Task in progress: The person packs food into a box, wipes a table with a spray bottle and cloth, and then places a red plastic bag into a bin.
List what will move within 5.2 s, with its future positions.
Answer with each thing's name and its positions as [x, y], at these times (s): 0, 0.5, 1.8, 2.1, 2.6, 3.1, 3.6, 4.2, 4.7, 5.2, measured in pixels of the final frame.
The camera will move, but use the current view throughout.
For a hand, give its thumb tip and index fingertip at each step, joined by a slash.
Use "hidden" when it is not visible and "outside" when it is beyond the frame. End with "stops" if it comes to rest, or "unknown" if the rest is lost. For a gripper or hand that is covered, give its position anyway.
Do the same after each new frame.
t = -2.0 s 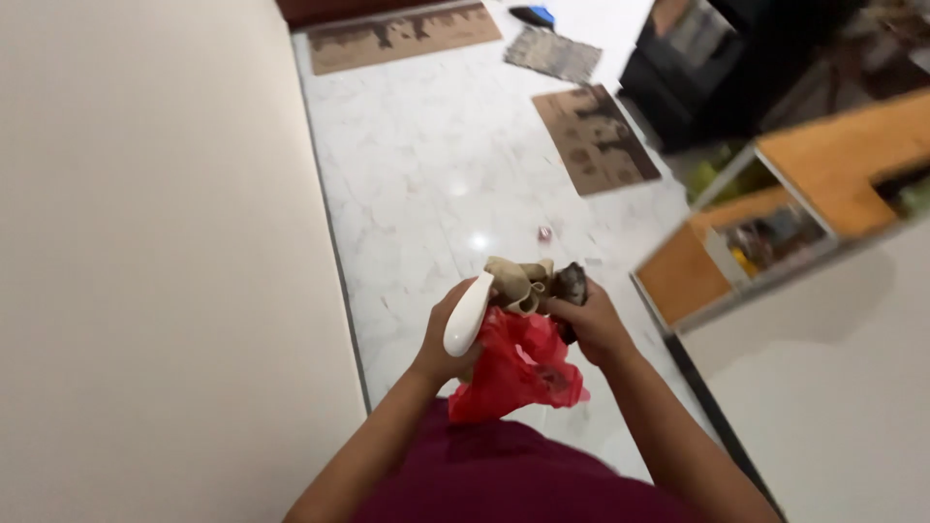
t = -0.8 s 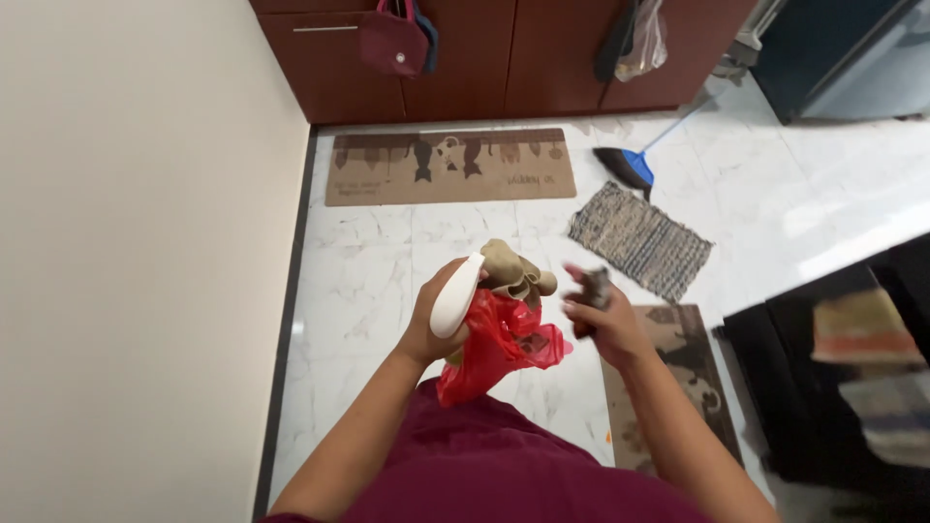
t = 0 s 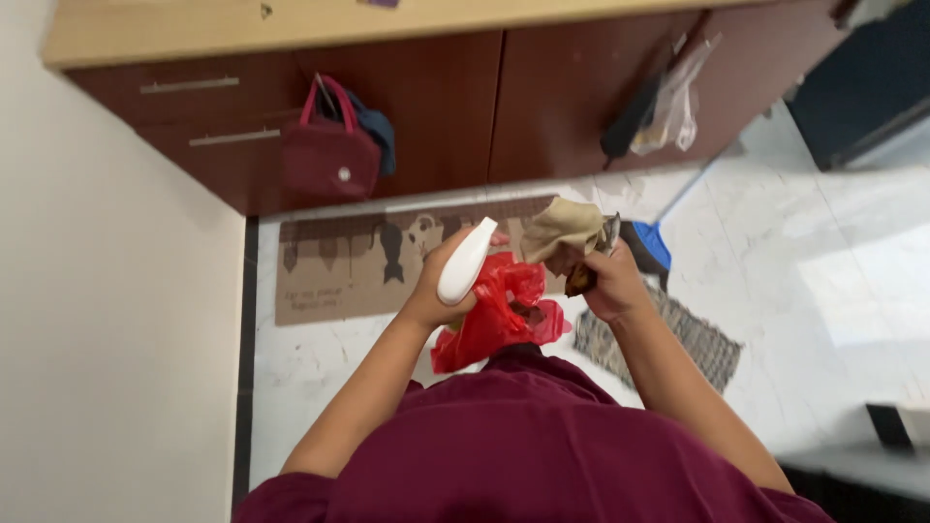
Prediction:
white spray bottle: [464, 276] [439, 48] outside outside outside outside outside outside stops
red plastic bag: [498, 309] [477, 56] outside outside outside outside [447, 2] outside outside outside
beige cloth: [561, 232] outside outside stops
dark-handled metal utensil: [594, 256] outside [562, 11] [564, 6] [564, 4] hidden hidden hidden hidden hidden
left hand: [469, 286]/[497, 239] [457, 62]/[454, 20] outside outside outside outside outside outside outside outside
right hand: [571, 245]/[566, 229] outside [554, 10]/[562, 6] [557, 3]/outside [556, 8]/outside outside [465, 0]/[452, 1] outside outside outside

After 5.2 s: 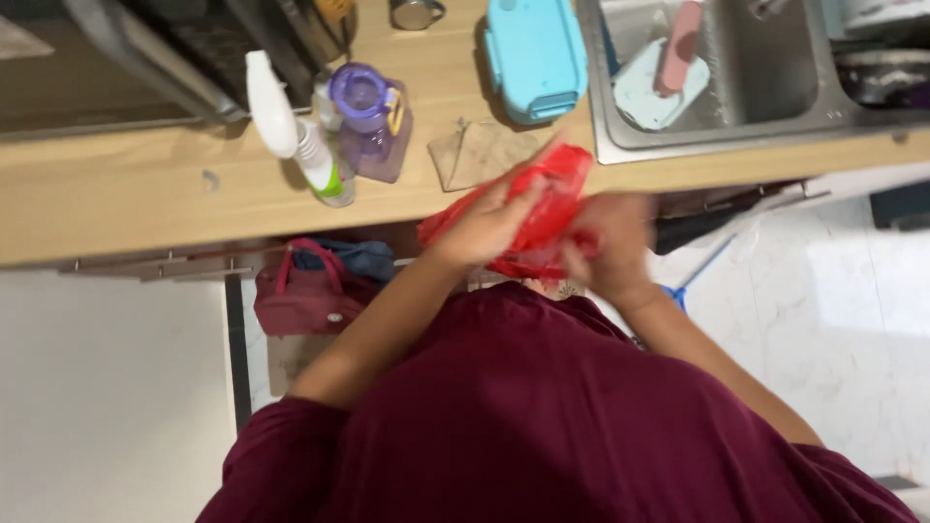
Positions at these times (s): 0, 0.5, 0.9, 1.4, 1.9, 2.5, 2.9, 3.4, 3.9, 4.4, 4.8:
red plastic bag: [535, 211] [603, 253] [730, 333] [840, 466] outside outside outside outside outside outside outside
left hand: [535, 178]/[551, 153] [699, 269]/[735, 239] [849, 400]/[885, 408] outside outside outside outside outside outside outside outside
right hand: [559, 234]/[567, 217] [570, 288]/[570, 266] [642, 318]/[642, 301] [756, 398]/[760, 387] outside outside outside outside outside outside outside

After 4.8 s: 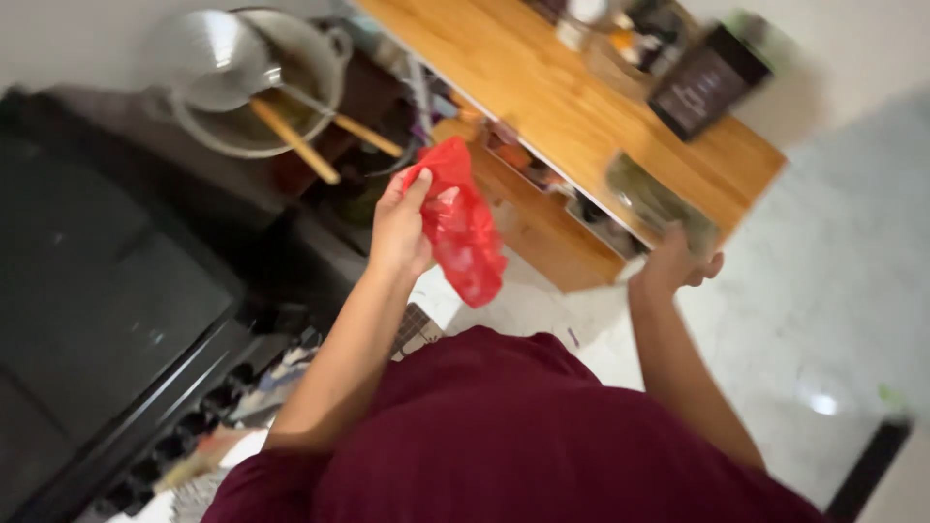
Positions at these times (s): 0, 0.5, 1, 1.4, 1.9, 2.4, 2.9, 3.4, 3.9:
red plastic bag: [459, 221] [308, 354] outside outside outside outside outside outside hidden
left hand: [425, 174]/[430, 170] [311, 402]/[242, 331] outside outside outside outside outside outside outside
right hand: [675, 226]/[720, 257] [331, 313]/[309, 311] outside outside outside outside outside outside outside

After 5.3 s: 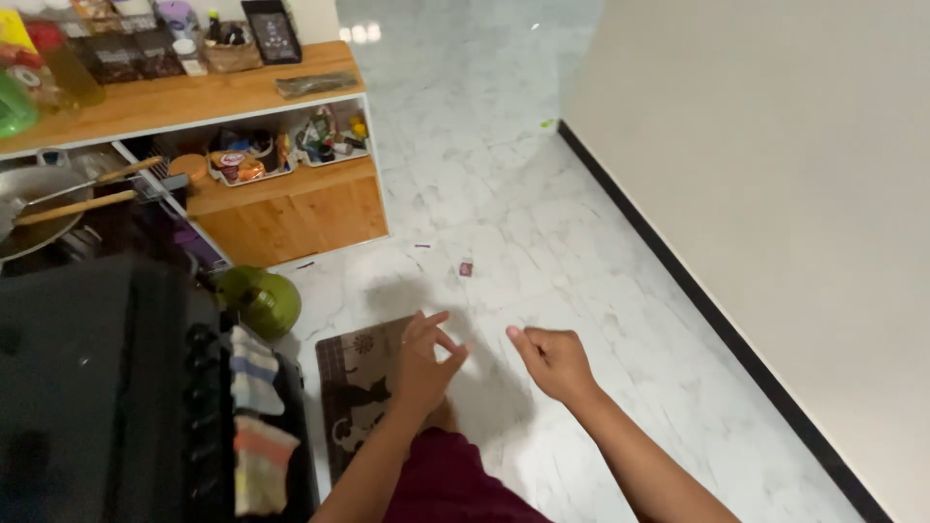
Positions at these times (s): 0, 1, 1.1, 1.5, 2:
left hand: [467, 348]/[454, 355] outside outside outside outside
right hand: [514, 330]/[536, 362] outside outside outside outside

